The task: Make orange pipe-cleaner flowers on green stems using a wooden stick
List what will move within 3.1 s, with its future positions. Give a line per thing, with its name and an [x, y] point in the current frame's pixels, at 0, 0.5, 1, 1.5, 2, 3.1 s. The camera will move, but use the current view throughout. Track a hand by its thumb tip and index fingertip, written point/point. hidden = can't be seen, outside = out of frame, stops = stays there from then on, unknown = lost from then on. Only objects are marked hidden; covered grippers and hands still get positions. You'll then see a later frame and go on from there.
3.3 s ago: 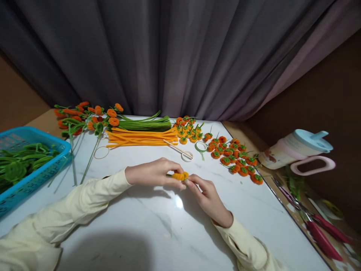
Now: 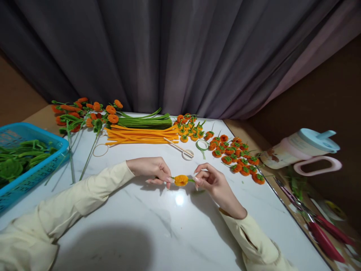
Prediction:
orange pipe-cleaner flower with green stem: [181, 181] [179, 183] [176, 186] [178, 182] [179, 184] [174, 184]
left hand: [175, 181]/[168, 190] [182, 185]/[185, 185] [173, 186]/[179, 193] [172, 182]/[176, 182] [164, 183]/[179, 180] [172, 185]/[180, 184]
right hand: [193, 176]/[196, 174] [190, 176]/[194, 174] [188, 183]/[194, 178] [191, 177]/[197, 175] [193, 180]/[202, 177] [186, 184]/[188, 178]

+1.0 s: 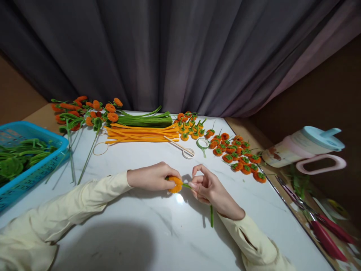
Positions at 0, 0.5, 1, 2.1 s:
left hand: [173, 185]/[179, 191] [172, 181]/[177, 181] [164, 182]/[179, 179] [172, 183]/[180, 183]
right hand: [188, 181]/[194, 176] [192, 176]/[198, 174] [193, 179]/[202, 175] [186, 183]/[188, 176]

